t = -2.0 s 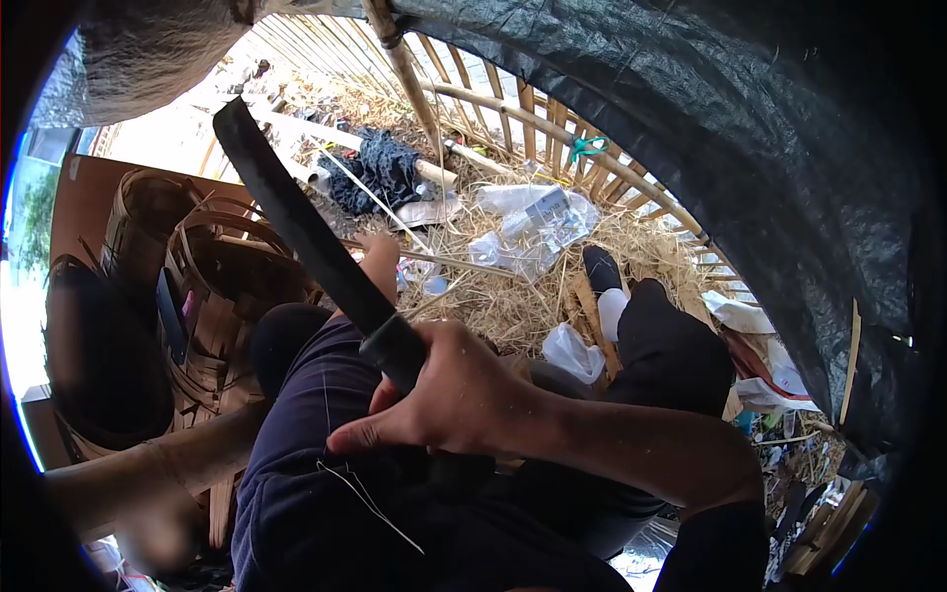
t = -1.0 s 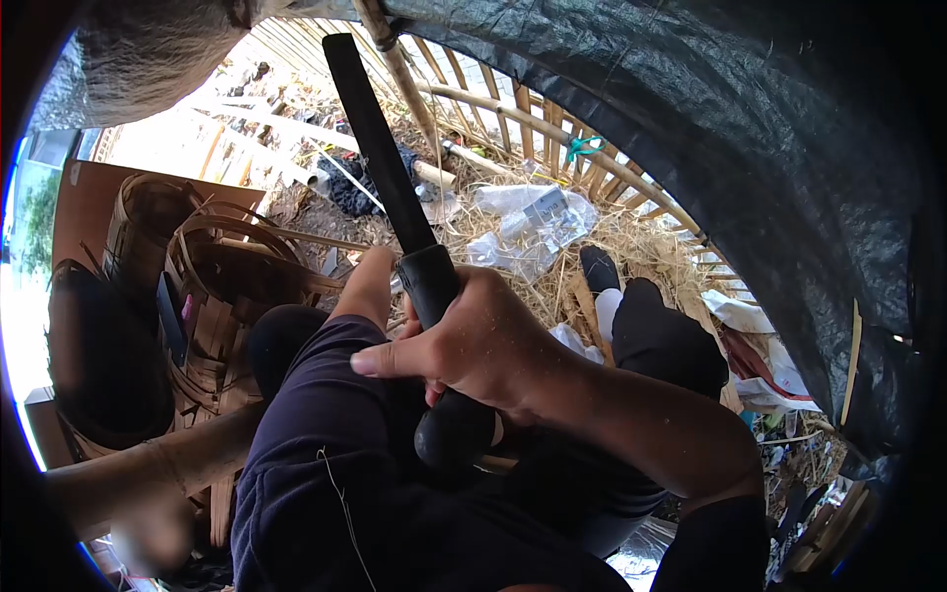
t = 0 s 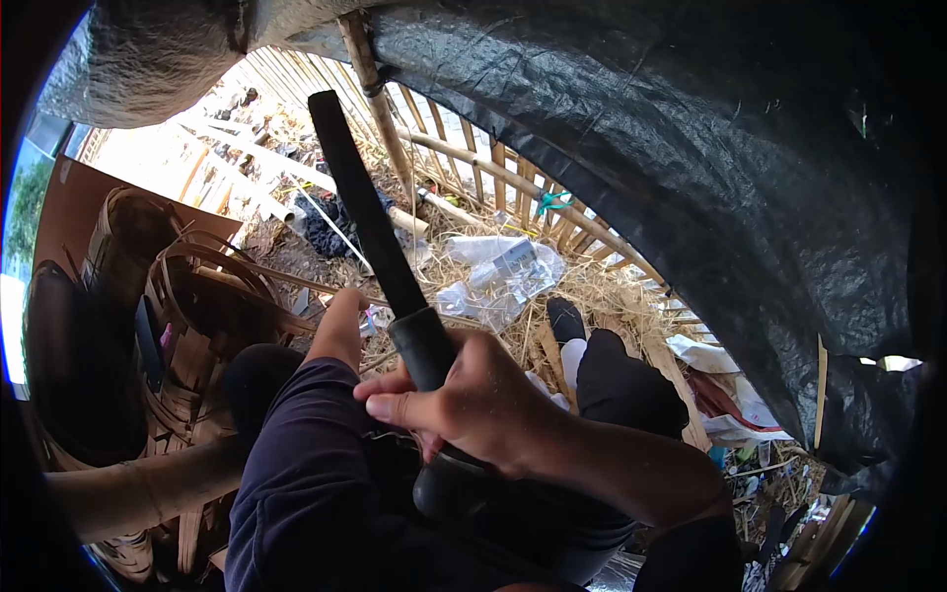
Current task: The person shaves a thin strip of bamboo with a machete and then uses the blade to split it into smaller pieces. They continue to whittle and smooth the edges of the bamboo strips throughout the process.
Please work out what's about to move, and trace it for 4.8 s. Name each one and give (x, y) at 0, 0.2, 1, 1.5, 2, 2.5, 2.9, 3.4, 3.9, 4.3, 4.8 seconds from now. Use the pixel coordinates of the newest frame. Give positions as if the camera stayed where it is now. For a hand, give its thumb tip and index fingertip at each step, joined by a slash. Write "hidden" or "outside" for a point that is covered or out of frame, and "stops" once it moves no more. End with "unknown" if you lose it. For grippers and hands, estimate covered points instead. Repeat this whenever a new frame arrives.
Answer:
machete with a black handle: (394, 278) (466, 237) (514, 230) (514, 215) (528, 209) (519, 203) (474, 232) (404, 284) (406, 266) (413, 257) (436, 272)
long thin bamboo strip: hidden (352, 296) (353, 282) (380, 247) (338, 320) (272, 470) (313, 513) (374, 446) (379, 379) (395, 415) (361, 421)
right hand: (365, 415)/(403, 400) (423, 322)/(435, 328) (484, 276)/(481, 283) (477, 255)/(467, 264) (476, 247)/(472, 253) (475, 238)/(487, 236) (418, 254)/(434, 259) (394, 324)/(407, 317) (392, 298)/(408, 284) (390, 292)/(390, 286) (404, 294)/(404, 296)

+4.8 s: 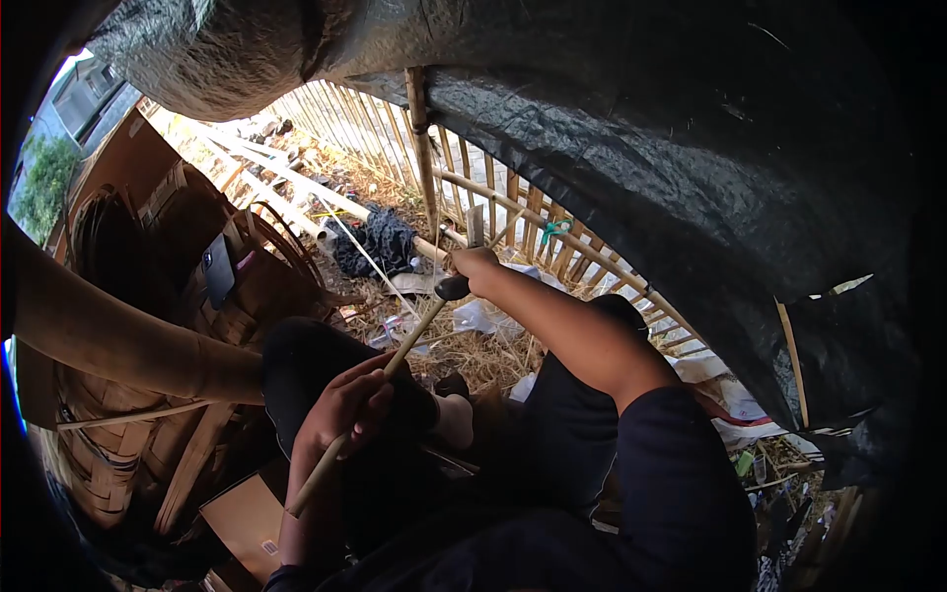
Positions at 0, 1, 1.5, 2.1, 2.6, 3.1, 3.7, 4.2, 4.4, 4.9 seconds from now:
machete with a black handle: (475, 243) (476, 245) (423, 312) (418, 305) (432, 290) (433, 292) (421, 292) (429, 282) (443, 272) (448, 271)
long thin bamboo strip: (414, 334) (411, 331) (404, 313) (399, 308) (411, 313) stops
left hand: (377, 370)/(392, 353) (373, 347)/(398, 345) (376, 332)/(397, 329) (372, 327)/(393, 323) (379, 333)/(402, 333) (383, 333)/(405, 333) (379, 325)/(404, 334) (379, 325)/(399, 331) (378, 326)/(400, 329) (384, 320)/(400, 324)
right hand: (450, 258)/(450, 259) (479, 271)/(485, 275) (477, 321)/(485, 315) (480, 302)/(484, 293) (494, 301)/(499, 296) (494, 288)/(498, 285) (480, 288)/(482, 287) (488, 285)/(492, 282) (498, 273)/(502, 271) (503, 273)/(507, 271)

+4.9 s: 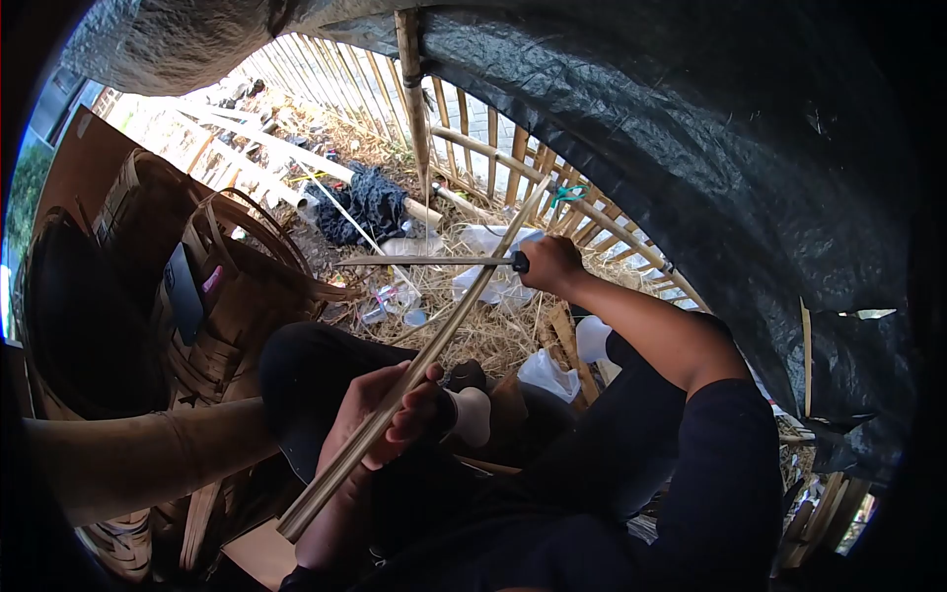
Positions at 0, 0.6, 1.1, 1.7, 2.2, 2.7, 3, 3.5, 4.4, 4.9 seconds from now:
machete with a black handle: (462, 260) (530, 202) (486, 247) (500, 239) (414, 352) (447, 337) (444, 310) (471, 241) (483, 236) (503, 240)
long thin bamboo strip: (440, 339) (481, 321) (464, 323) (462, 369) (463, 418) (458, 396) (454, 380) (420, 350) (429, 332) (442, 330)
left hand: (404, 359)/(429, 368) (471, 312)/(505, 315) (457, 316)/(475, 321) (434, 422)/(463, 442) (450, 428)/(479, 432) (437, 432)/(473, 412) (413, 399)/(461, 403) (363, 378)/(413, 373) outside outside
right hand: (528, 263)/(532, 259) (548, 236)/(558, 234) (474, 272)/(497, 292) (489, 247)/(513, 279) (473, 392)/(511, 397) (510, 334)/(534, 358) (515, 305)/(542, 333) (509, 240)/(535, 273) (463, 269)/(480, 281) (475, 269)/(491, 282)

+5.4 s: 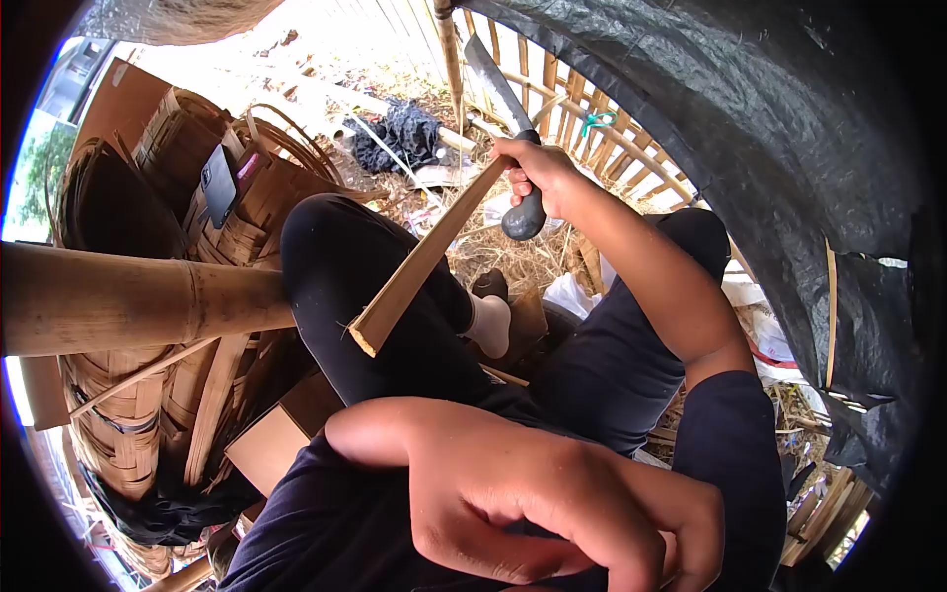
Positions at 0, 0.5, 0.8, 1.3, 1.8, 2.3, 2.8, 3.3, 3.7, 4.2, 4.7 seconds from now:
machete with a black handle: (518, 121) (510, 118) (504, 120) (500, 121) (503, 126) (515, 129) (516, 130) (511, 127) (509, 127) (503, 120) (478, 125)
long thin bamboo strip: (462, 207) (463, 201) (457, 206) (454, 206) (450, 211) (458, 219) (469, 219) (469, 216) (470, 222) (470, 214) (450, 162)
left hand: (589, 587)/outside (543, 233)/(610, 226) (483, 466)/(491, 465) (406, 556)/outside (460, 587)/outside outside (226, 290)/(230, 244) (306, 232)/(335, 224) (343, 203)/(371, 210) (384, 190)/(409, 208) (403, 202)/(423, 207)
right hand: (493, 148)/(506, 160) (488, 149)/(500, 161) (482, 152)/(500, 166) (479, 154)/(495, 167) (480, 154)/(499, 169) (491, 156)/(504, 169) (494, 161)/(508, 173) (493, 159)/(510, 171) (491, 157)/(503, 170) (488, 152)/(503, 166) (517, 127)/(542, 173)

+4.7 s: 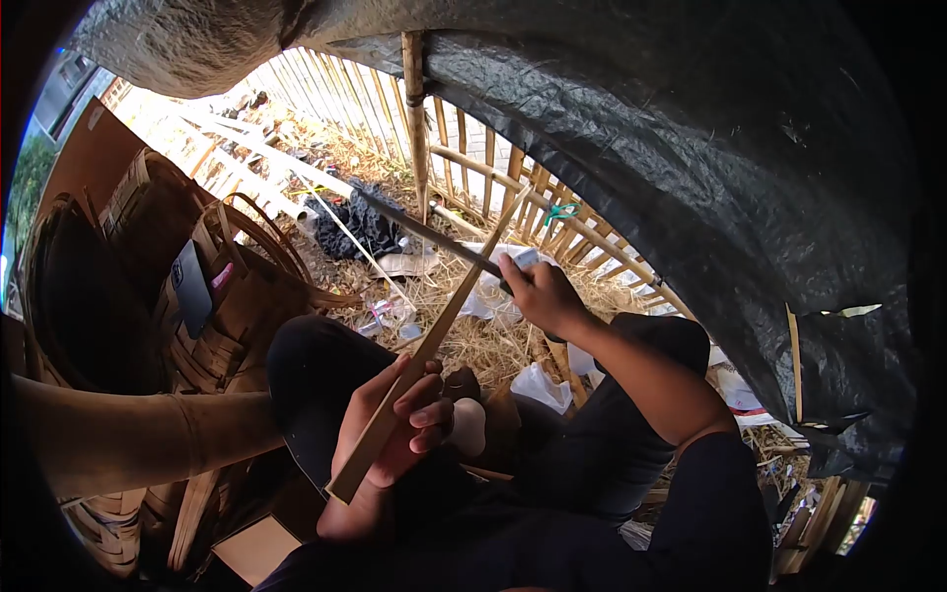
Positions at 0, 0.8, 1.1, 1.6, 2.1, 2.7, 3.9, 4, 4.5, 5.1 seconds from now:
machete with a black handle: (462, 252) (466, 257) (482, 246) (459, 276) (459, 262) (438, 279) (484, 248) (465, 265) stops
left hand: (401, 353)/(426, 365) (418, 359)/(450, 368) (419, 341)/(443, 345) (418, 351)/(432, 361) (414, 349)/(427, 361) (418, 352)/(440, 365) (418, 350)/(438, 362) (423, 352)/(445, 364) stops
right hand: (502, 257)/(524, 298) (516, 254)/(528, 279) (518, 242)/(524, 289) (498, 278)/(519, 314) (502, 259)/(518, 282) (497, 265)/(513, 283) (519, 247)/(533, 270) (512, 255)/(525, 276) (513, 252)/(525, 272) (514, 260)/(523, 275)

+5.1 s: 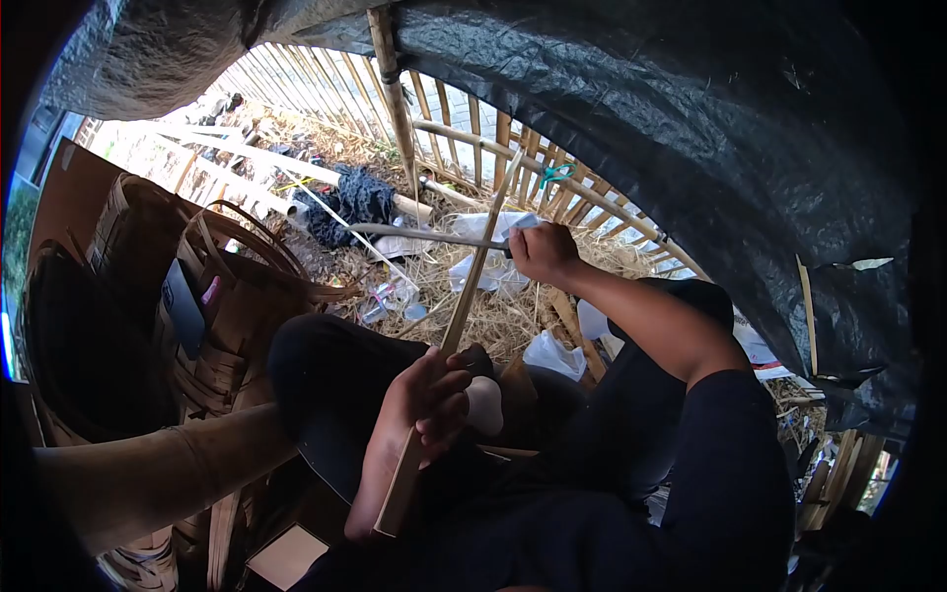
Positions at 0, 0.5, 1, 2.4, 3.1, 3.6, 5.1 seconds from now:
machete with a black handle: (459, 240) (482, 223) (523, 204) (493, 205) (480, 225) (457, 271) (419, 239)
long thin bamboo strip: (460, 314) (460, 311) (467, 317) (438, 356) (441, 353) (447, 353) (439, 282)
left hand: (432, 344)/(455, 358) (431, 345)/(452, 358) (440, 345)/(462, 361) (425, 458)/(424, 454) (452, 392)/(450, 384) (431, 362)/(434, 349) (424, 286)/(454, 307)
right hand: (513, 230)/(524, 245) (520, 217)/(534, 238) (535, 196)/(555, 222) (467, 224)/(473, 235) (456, 256)/(464, 276) (440, 316)/(464, 336) (496, 220)/(504, 203)

